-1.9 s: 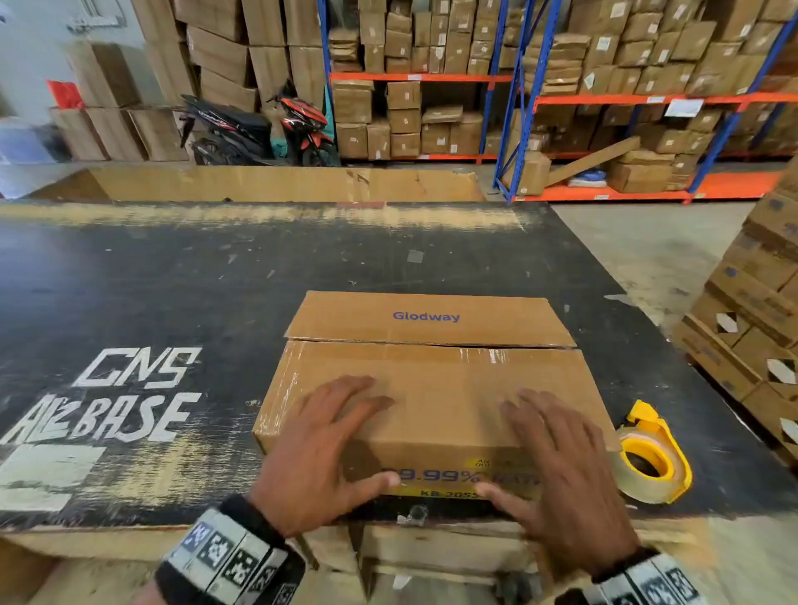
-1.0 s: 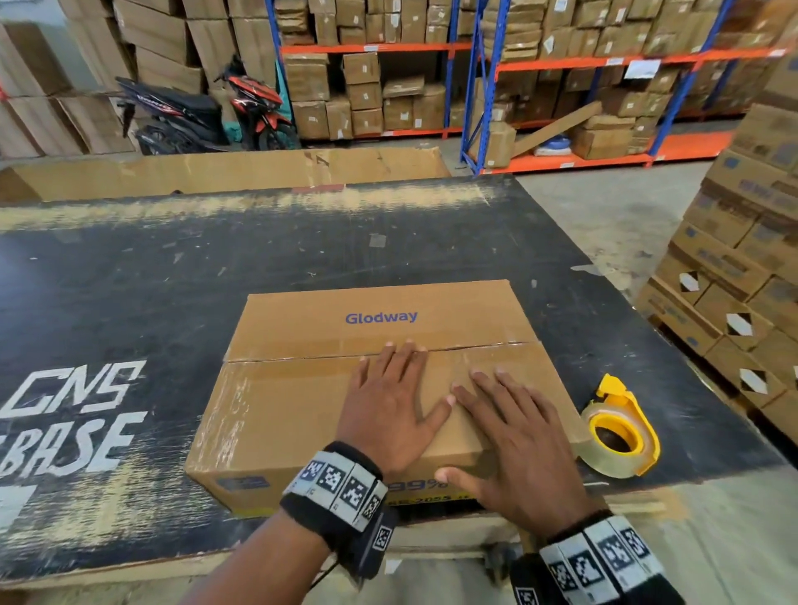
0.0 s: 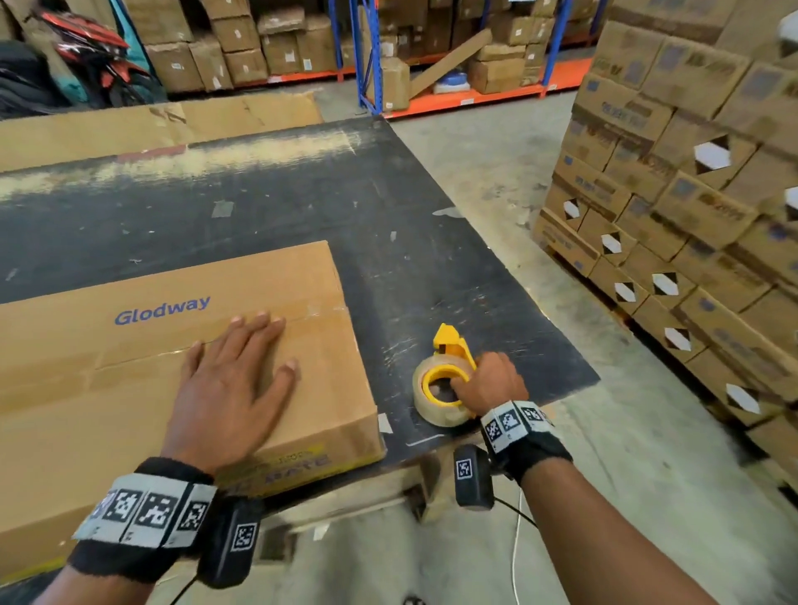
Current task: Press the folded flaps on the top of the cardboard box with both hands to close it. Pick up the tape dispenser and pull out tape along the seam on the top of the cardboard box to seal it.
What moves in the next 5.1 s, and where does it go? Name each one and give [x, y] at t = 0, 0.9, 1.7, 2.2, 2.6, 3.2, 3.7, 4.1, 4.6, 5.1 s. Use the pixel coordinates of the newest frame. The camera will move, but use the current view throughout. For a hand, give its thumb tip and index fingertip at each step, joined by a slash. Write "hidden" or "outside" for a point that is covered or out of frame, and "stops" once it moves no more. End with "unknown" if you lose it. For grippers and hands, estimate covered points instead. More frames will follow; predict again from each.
yellow tape dispenser: [445, 378] [285, 269] outside outside outside outside outside [141, 295] [230, 290] [386, 248]
left hand: [290, 361]/[281, 322] [270, 369]/[253, 324] outside outside outside outside outside outside [153, 384]/[165, 312] [213, 379]/[211, 300]
right hand: [453, 383]/[474, 378] [281, 284]/[289, 245] outside outside outside outside outside [178, 326]/[158, 277] [233, 316]/[202, 277] [400, 281]/[348, 239]

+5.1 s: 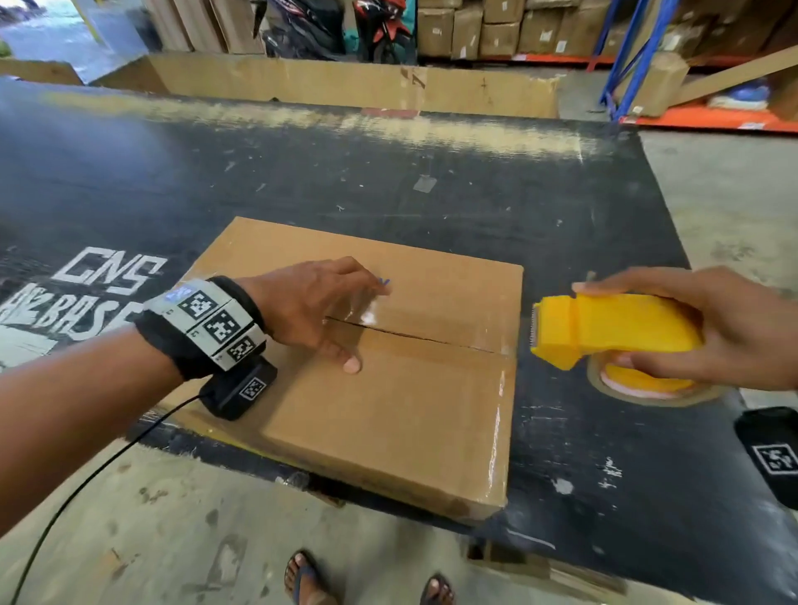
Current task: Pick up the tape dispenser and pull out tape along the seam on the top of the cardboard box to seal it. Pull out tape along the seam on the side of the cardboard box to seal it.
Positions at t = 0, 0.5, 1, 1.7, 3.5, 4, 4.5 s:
yellow tape dispenser: [622, 342] [604, 391] [658, 381] [635, 340] [468, 338] [445, 432] outside
left hand: [358, 367]/[386, 285] [412, 374]/[461, 318] [564, 347]/[573, 346] [609, 250]/[621, 253] [490, 257]/[524, 253] [443, 310]/[518, 267] [441, 315]/[520, 273]
right hand: [615, 384]/[566, 299] [596, 406]/[559, 353] [638, 402]/[644, 328] [587, 357]/[711, 287] [422, 336]/[517, 297] [399, 415]/[480, 376] outside

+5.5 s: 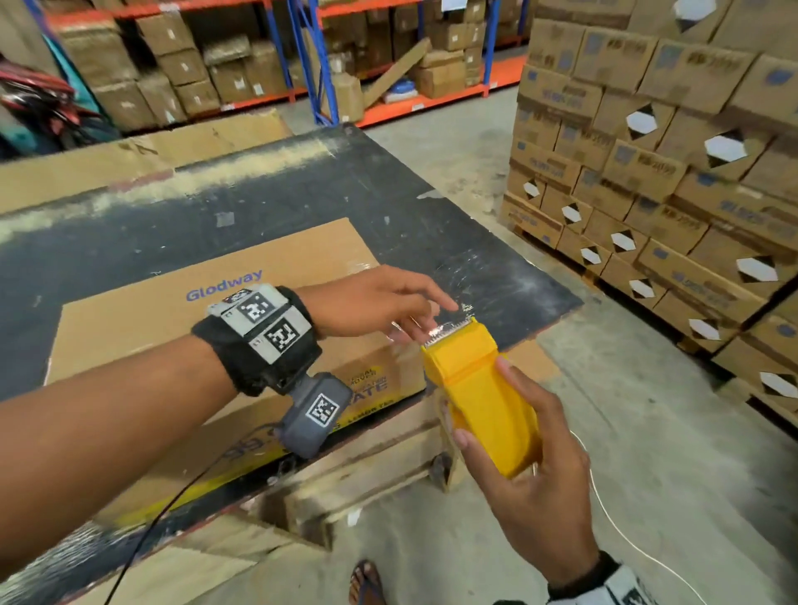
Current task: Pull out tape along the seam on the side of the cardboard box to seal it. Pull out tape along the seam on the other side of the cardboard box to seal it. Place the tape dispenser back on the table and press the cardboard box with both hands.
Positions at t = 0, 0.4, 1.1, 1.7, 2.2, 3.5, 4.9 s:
yellow tape dispenser: [480, 397] [409, 394] outside outside outside outside [471, 328]
left hand: [431, 309]/[453, 313] [365, 323]/[381, 299] [41, 238]/[57, 217] [96, 296]/[112, 283] [74, 302]/[102, 294] [56, 303]/[81, 299] [411, 350]/[419, 295]
right hand: [457, 440]/[502, 367] [392, 438]/[436, 352] outside outside outside outside/[146, 575] [480, 326]/[486, 322]

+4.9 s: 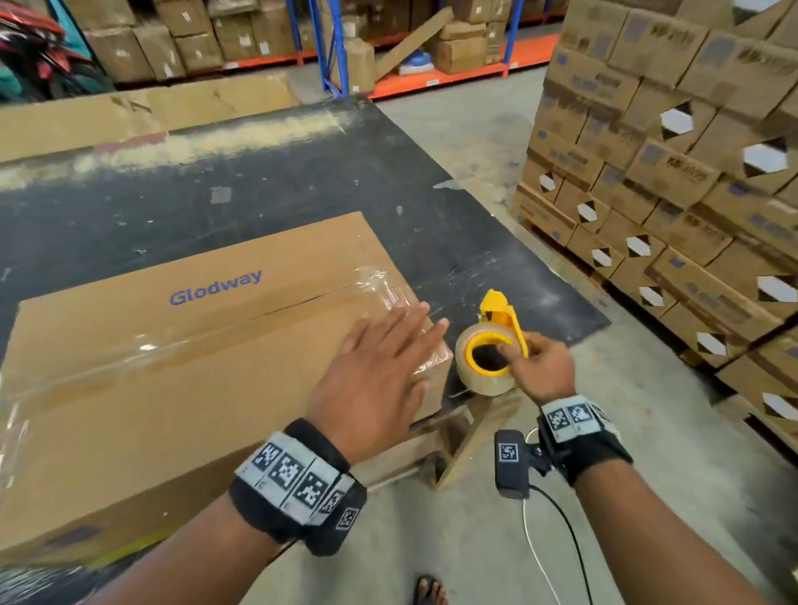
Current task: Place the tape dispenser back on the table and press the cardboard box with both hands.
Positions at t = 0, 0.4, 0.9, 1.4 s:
yellow tape dispenser: [491, 348] [478, 332] [487, 323] [487, 323]
left hand: [429, 382]/[443, 319] [435, 386]/[445, 320] [103, 444]/[90, 396] [17, 489]/[8, 428]
right hand: [502, 348]/[507, 342] [484, 331]/[494, 323] [387, 341]/[387, 288] [341, 355]/[344, 307]

